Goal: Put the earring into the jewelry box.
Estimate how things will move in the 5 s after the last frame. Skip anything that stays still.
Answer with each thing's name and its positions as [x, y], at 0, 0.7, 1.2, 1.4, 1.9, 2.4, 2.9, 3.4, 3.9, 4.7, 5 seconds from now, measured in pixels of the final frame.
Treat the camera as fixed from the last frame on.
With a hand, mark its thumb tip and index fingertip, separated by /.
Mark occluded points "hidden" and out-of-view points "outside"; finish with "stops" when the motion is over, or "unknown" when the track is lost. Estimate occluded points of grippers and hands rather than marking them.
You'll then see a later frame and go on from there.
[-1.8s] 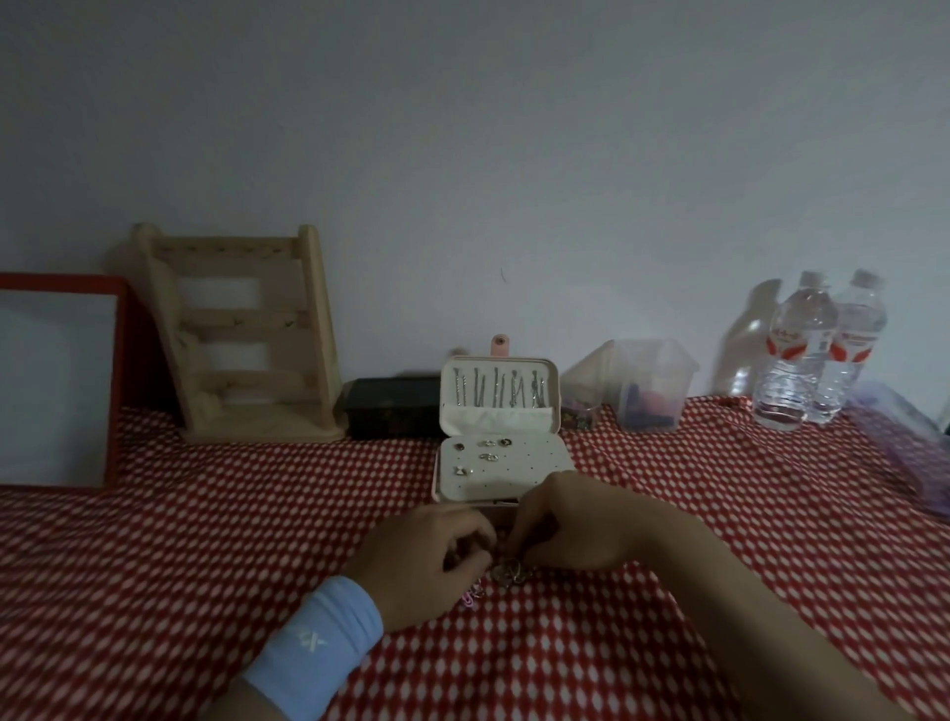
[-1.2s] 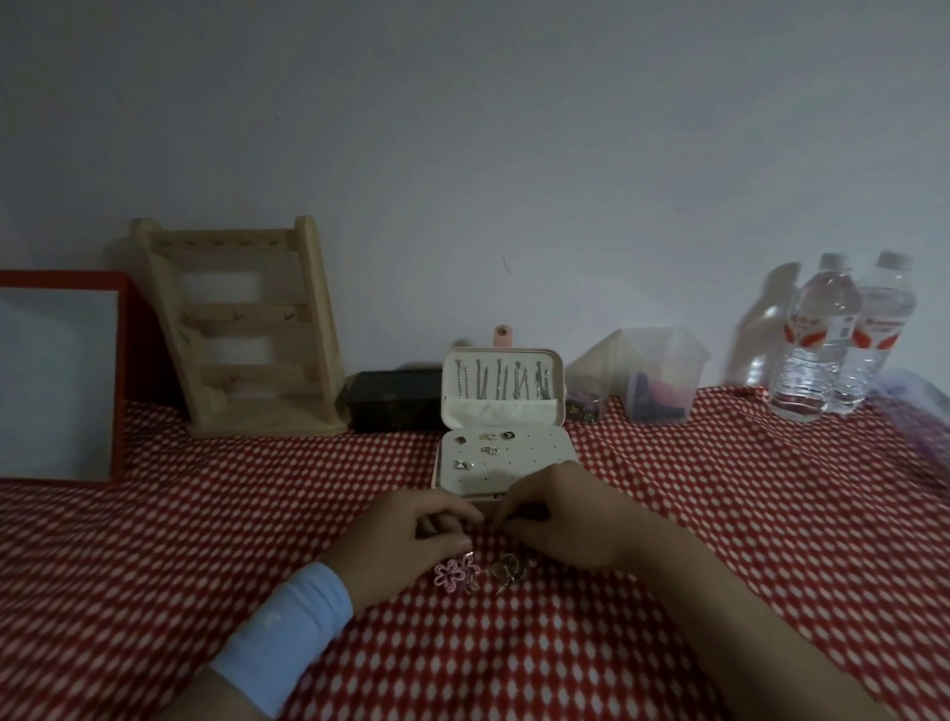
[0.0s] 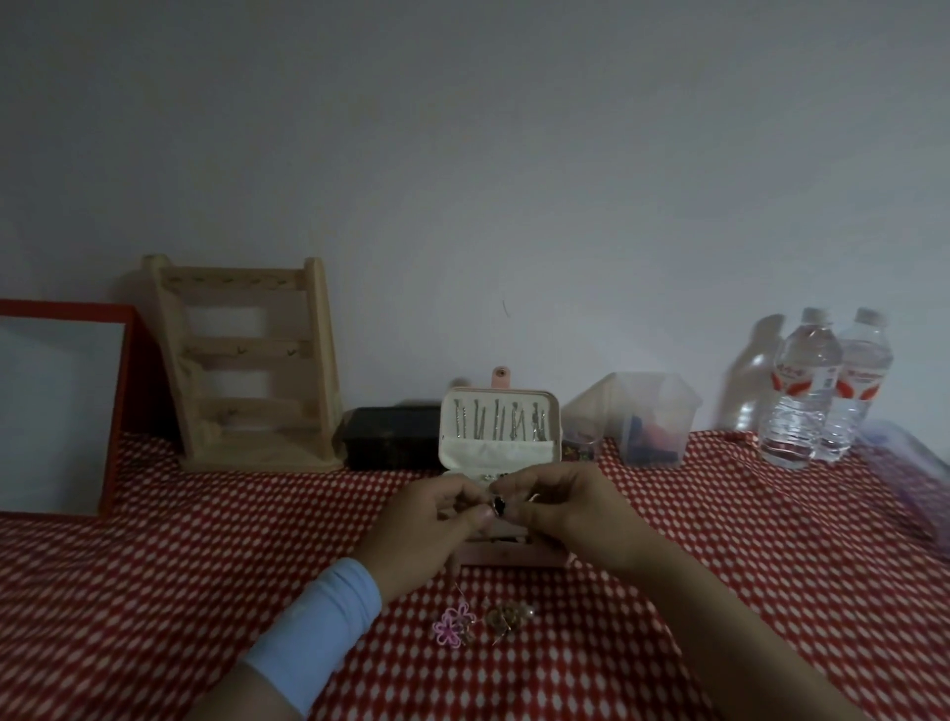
black square stud earring: [499, 507] [523, 467] [532, 467] [529, 471] stops
round gold-rimmed dark earring: hidden hidden hidden hidden hidden hidden hidden hidden [486, 532] [510, 460] [519, 471]
left hand: [488, 507]/[497, 511] [498, 453]/[510, 455] [516, 482]/[517, 463] [518, 486]/[516, 459] [518, 483]/[523, 457] [482, 541]/[483, 547] [487, 613]/[499, 600] [496, 597]/[499, 602] [473, 523]/[490, 530] [502, 455]/[509, 465] [492, 465]/[501, 466]
right hand: [509, 508]/[496, 494] [529, 467]/[518, 460] [535, 469]/[525, 465] [532, 470]/[522, 466] [522, 460]/[520, 460] [494, 540]/[483, 532] [514, 613]/[493, 603] [513, 581]/[494, 581] [487, 547]/[483, 526] [515, 467]/[512, 456] [522, 478]/[516, 464]

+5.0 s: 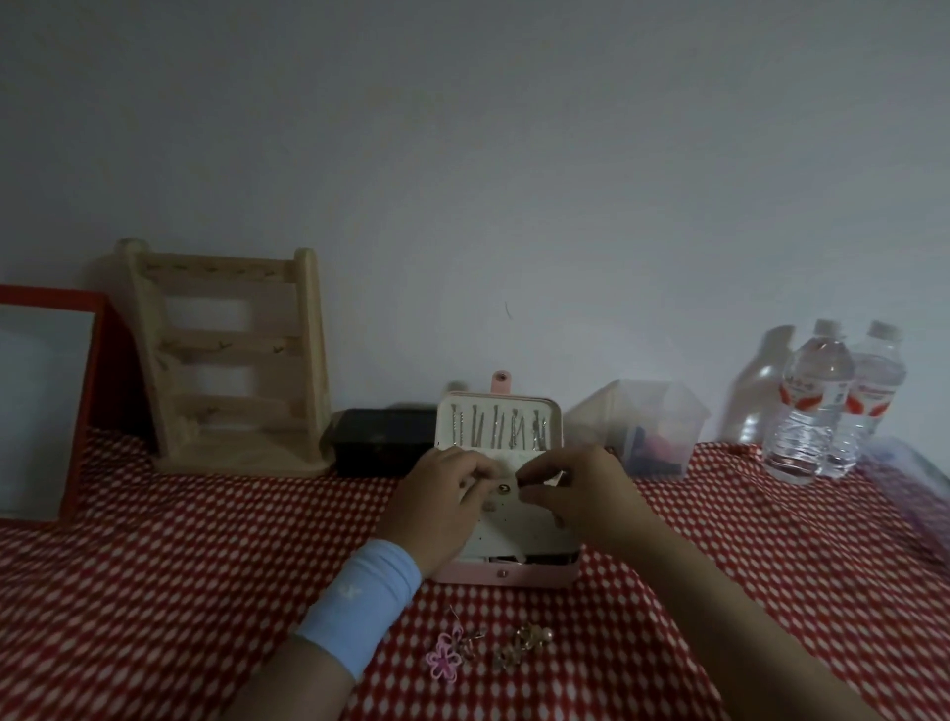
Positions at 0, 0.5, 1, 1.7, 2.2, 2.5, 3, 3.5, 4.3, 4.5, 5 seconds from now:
round gold-rimmed dark earring: [521, 485] [503, 493] [496, 497] [507, 507] stops
small pale gold earring: hidden hidden hidden hidden hidden hidden [500, 550] [496, 540] [488, 569] [488, 569] [544, 471]
white triangular earring: hidden hidden hidden hidden hidden hidden hidden [482, 546] [492, 652] stops
left hand: [492, 478]/[501, 479] [488, 493]/[498, 482] [493, 502]/[503, 477] [523, 601]/[519, 599] [490, 612]/[521, 598] [534, 630]/[528, 618] [481, 535]/[500, 572] [478, 541]/[490, 567] [482, 588]/[481, 561] [483, 574]/[479, 555] [510, 489]/[513, 489]
right hand: [523, 492]/[517, 476] [509, 494]/[495, 486] [506, 487]/[491, 482] [533, 628]/[504, 617] [557, 617]/[525, 603] [536, 626]/[526, 614] [519, 546]/[500, 521] [491, 547]/[479, 532] [497, 578]/[484, 559] [498, 571]/[489, 569] [552, 472]/[543, 462]

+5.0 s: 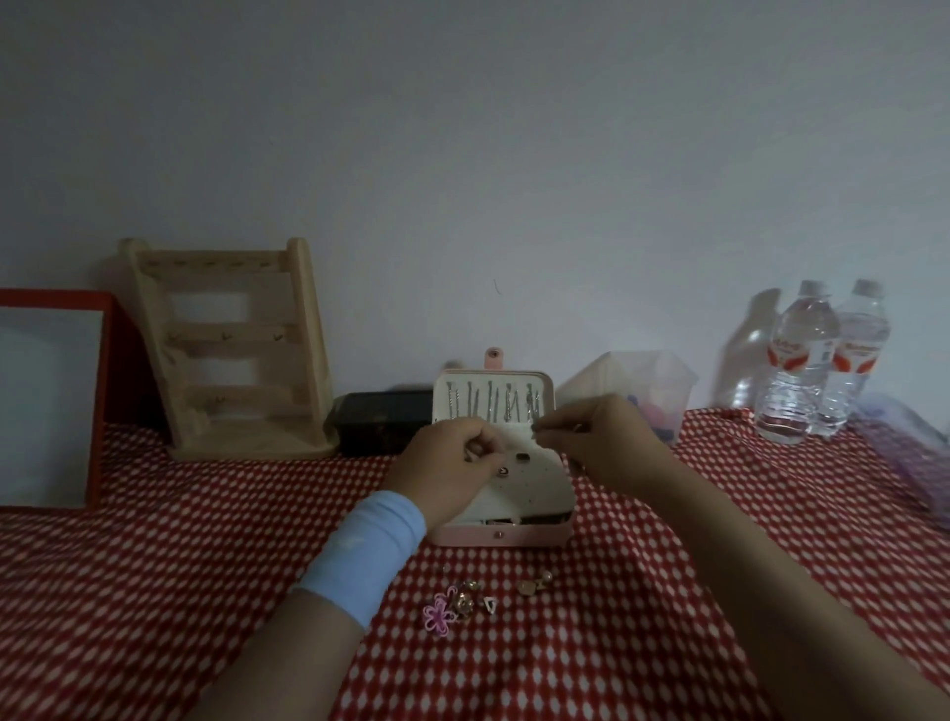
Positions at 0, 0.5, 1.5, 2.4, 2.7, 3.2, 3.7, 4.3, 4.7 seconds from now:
small pale gold earring: [534, 437] [545, 445] [546, 452] stops
black round earring with gold back: [527, 587] [527, 587] [527, 587] hidden hidden [504, 521] [498, 433] [525, 458] [522, 458]
left hand: [502, 455]/[504, 455] [530, 452]/[530, 429] [539, 468]/[538, 420] [513, 596]/[509, 600] [505, 587]/[507, 587] [492, 527]/[508, 508] [491, 442]/[498, 446] [500, 449]/[508, 439] [508, 466]/[513, 451]
right hand: [542, 438]/[534, 430] [547, 451]/[532, 439] [549, 453]/[539, 417] [529, 593]/[518, 579] [520, 585]/[515, 571] [512, 508]/[511, 529] [508, 445]/[498, 433] [533, 462]/[518, 452] [534, 461]/[517, 454]

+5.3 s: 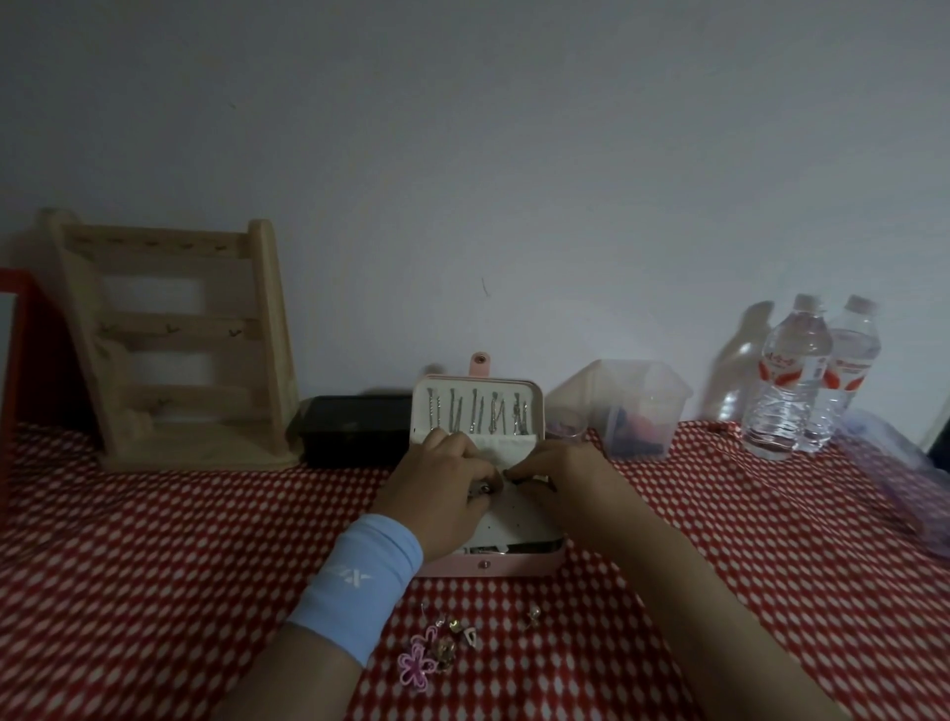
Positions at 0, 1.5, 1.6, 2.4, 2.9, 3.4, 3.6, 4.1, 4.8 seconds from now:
small silver stud earring: hidden hidden hidden [417, 542] [464, 460] [475, 441] [480, 443] [517, 441] [544, 491]
left hand: [497, 485]/[508, 473] [413, 596]/[426, 589] [413, 593]/[424, 589] [416, 535]/[438, 536] [462, 466]/[471, 468] [466, 455]/[472, 451] [465, 452]/[474, 450] [506, 446]/[512, 448] [534, 506]/[535, 496]
right hand: [522, 478]/[501, 472] [427, 597]/[425, 595] [427, 595]/[425, 592] [430, 528]/[433, 536] [468, 457]/[454, 457] [480, 447]/[473, 438] [487, 456]/[481, 436] [523, 449]/[514, 441] [554, 492]/[537, 484]

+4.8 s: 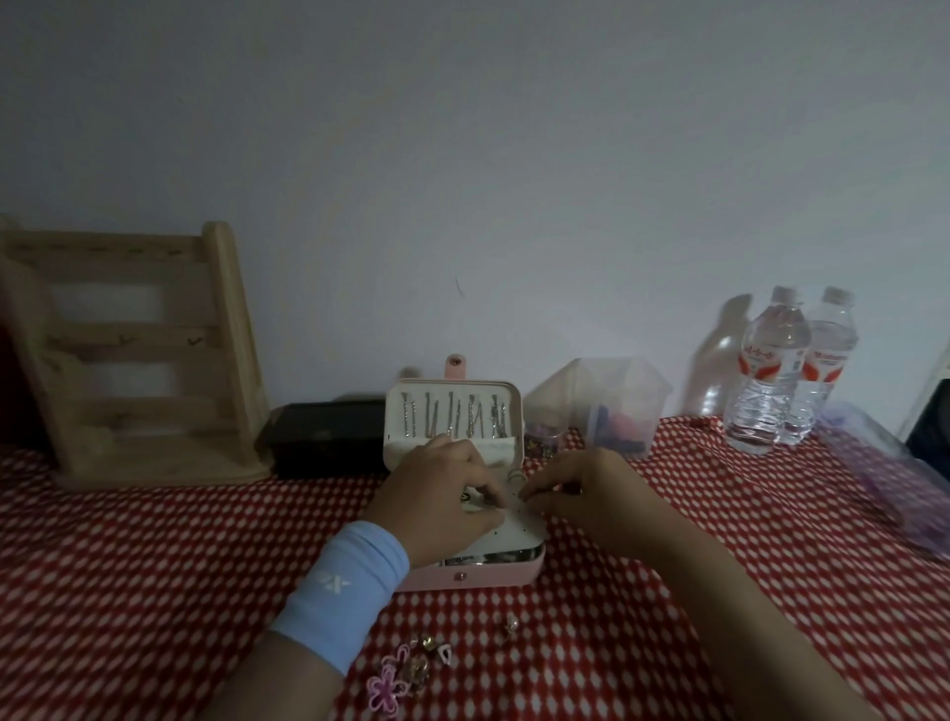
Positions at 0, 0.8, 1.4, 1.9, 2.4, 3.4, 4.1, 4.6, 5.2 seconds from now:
pearl stud earring: [512, 624] [512, 624] [477, 602] [448, 584] [453, 578] [398, 512] [401, 530] [406, 525] [408, 524]
white triangular earring: [445, 654] [445, 654] [445, 654] [445, 654] [445, 654] [445, 654] [445, 654] [445, 654] [433, 598]
left hand: [511, 513]/[513, 503] [509, 516]/[519, 507] [486, 620]/[493, 610] [451, 607]/[457, 590] [454, 600]/[449, 600] [384, 526]/[401, 535] [378, 541]/[391, 532] [389, 547]/[395, 517] [423, 613]/[433, 598]
right hand: [533, 497]/[516, 489] [515, 498]/[504, 485] [507, 618]/[482, 609] [462, 597]/[448, 593] [467, 579]/[451, 597] [408, 525]/[397, 514] [406, 530]/[394, 522] [411, 535]/[405, 517] [438, 645]/[432, 630]

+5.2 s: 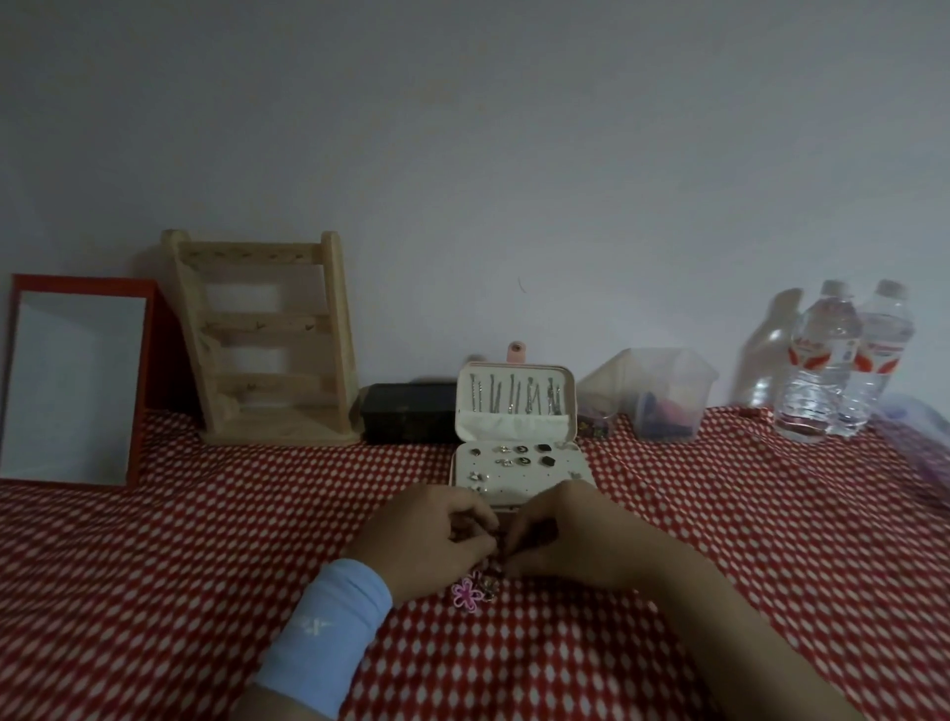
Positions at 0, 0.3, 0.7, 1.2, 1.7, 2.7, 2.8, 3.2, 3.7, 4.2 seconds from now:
white triangular earring: [502, 529] [498, 505] [491, 493] [489, 499] [579, 415] [500, 464] [500, 465] [498, 473] stops
small gold stud earring: hidden hidden hidden hidden [498, 567] [498, 567] [498, 567] [498, 567] [490, 555] [482, 544]
left hand: [494, 539]/[503, 528] [489, 506]/[505, 492] [478, 490]/[487, 497] [477, 505]/[488, 509] [510, 428]/[524, 421] [470, 453]/[484, 454] [462, 448]/[478, 451] [463, 456]/[477, 453] [465, 509]/[473, 506] [473, 547]/[482, 533]
right hand: [507, 564]/[502, 554] [508, 510]/[505, 510] [493, 514]/[490, 502] [493, 512]/[488, 501] [589, 420]/[579, 413] [504, 460]/[494, 456] [503, 459]/[493, 454] [497, 462]/[489, 465] [485, 518]/[472, 508] [496, 541]/[483, 537]

